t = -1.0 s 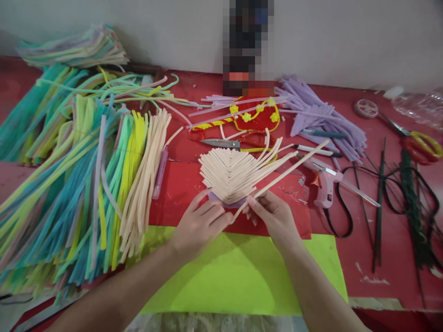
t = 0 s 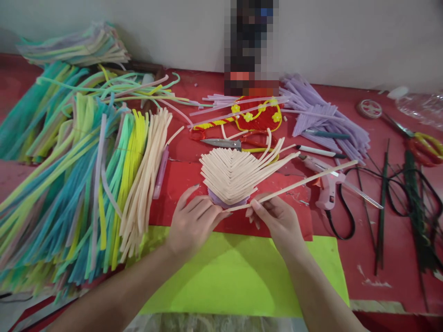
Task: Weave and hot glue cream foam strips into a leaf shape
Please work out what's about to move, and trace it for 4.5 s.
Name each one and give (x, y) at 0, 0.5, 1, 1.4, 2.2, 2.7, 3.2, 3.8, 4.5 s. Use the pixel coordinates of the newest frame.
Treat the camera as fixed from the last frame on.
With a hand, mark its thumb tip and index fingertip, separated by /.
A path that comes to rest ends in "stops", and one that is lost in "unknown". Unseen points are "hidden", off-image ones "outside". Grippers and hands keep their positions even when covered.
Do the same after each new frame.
long cream strip: (291, 187) (276, 188) (293, 175) (285, 187) (279, 186) (283, 187) (283, 187) (284, 186) (289, 182)
left hand: (226, 210)/(218, 216) (226, 213)/(229, 212) (231, 211)/(234, 212) (231, 209)/(227, 209) (229, 238)/(232, 205) (229, 235)/(232, 203) (229, 233)/(230, 201) (225, 232)/(232, 202) (224, 233)/(233, 204)
right hand: (252, 201)/(252, 209) (259, 196)/(258, 208) (263, 197)/(276, 199) (260, 197)/(263, 197) (256, 195)/(260, 199) (255, 197)/(258, 200) (254, 197)/(257, 200) (254, 197)/(257, 200) (255, 195)/(255, 196)

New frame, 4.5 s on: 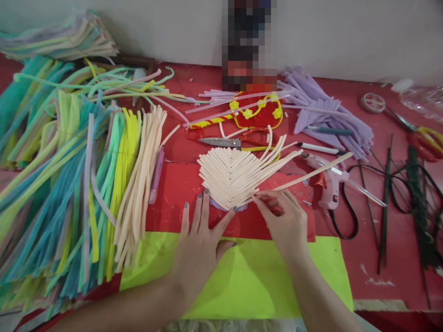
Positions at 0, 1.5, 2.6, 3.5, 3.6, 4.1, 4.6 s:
long cream strip: (292, 183) (271, 179) (270, 182) (271, 182) (271, 182) (270, 182) (278, 190)
left hand: (225, 236)/(234, 206) (226, 237)/(233, 207) (200, 195)/(201, 190) (201, 195)/(202, 191) (201, 195)/(202, 191) (202, 195)/(202, 193) (205, 197)/(205, 196)

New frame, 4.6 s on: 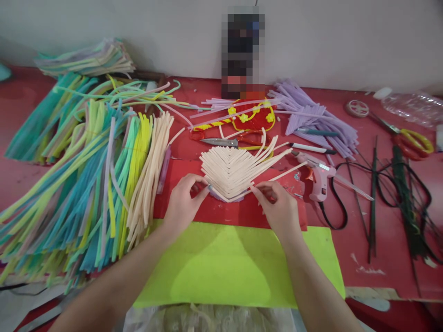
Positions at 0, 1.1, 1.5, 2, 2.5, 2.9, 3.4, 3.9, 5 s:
left hand: (206, 187)/(206, 187) (236, 231)/(226, 198) (234, 232)/(224, 198) (230, 230)/(230, 199) (230, 229)/(218, 198) (231, 232)/(223, 198) (230, 230)/(230, 200) stops
right hand: (253, 187)/(257, 192) (250, 190)/(250, 189) (250, 190)/(250, 190) (257, 189)/(255, 187) (259, 190)/(256, 189) (259, 189)/(255, 188) (258, 188)/(254, 188) (251, 191)/(249, 190) (243, 192)/(246, 188)

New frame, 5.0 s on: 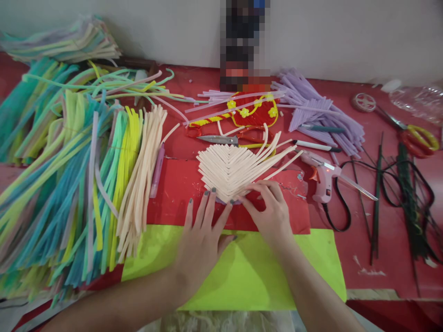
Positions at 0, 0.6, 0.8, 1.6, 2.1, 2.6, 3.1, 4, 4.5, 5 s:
right hand: (244, 195)/(247, 191) (242, 196)/(246, 191) (241, 196)/(246, 191) (243, 196)/(246, 192) (243, 197)/(245, 196) (247, 195)/(246, 195) (250, 193)/(246, 195) (250, 193)/(247, 195) (250, 193)/(247, 195) (241, 198)/(237, 200)

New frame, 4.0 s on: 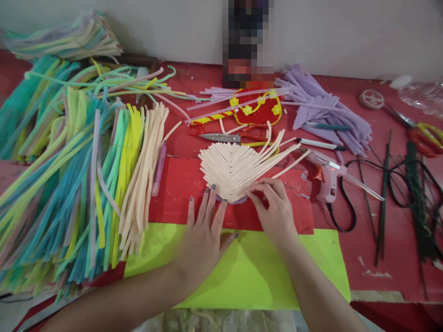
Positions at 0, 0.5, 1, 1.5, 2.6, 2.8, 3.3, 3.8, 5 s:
right hand: (253, 192)/(250, 193) (252, 192)/(249, 194) (243, 197)/(239, 199) (244, 197)/(240, 199) (261, 192)/(256, 194) (261, 191)/(257, 193) (261, 188)/(257, 187) (263, 189)/(257, 190) (247, 195)/(246, 193)

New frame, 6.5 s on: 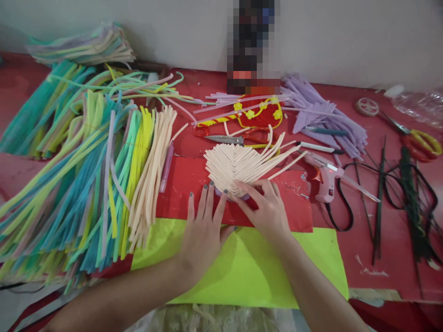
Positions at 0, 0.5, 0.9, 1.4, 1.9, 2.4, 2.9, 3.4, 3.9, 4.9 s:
long cream strip: (271, 176) (271, 177) (271, 176) (271, 176) (271, 176) (271, 176) (271, 176) (271, 176) (272, 178) (283, 201)
left hand: (232, 222)/(222, 194) (231, 221)/(223, 194) (233, 222)/(224, 192) (233, 221)/(222, 191) (220, 207)/(210, 184) (226, 219)/(221, 194) (233, 228)/(223, 197) (235, 226)/(225, 195) (237, 228)/(228, 195) (236, 232)/(234, 200)
right hand: (238, 196)/(236, 182) (238, 197)/(237, 182) (238, 196)/(237, 183) (238, 196)/(237, 182) (238, 196)/(236, 183) (238, 196)/(237, 183) (238, 196)/(237, 182) (238, 196)/(236, 183) (242, 196)/(238, 183) (272, 192)/(278, 198)

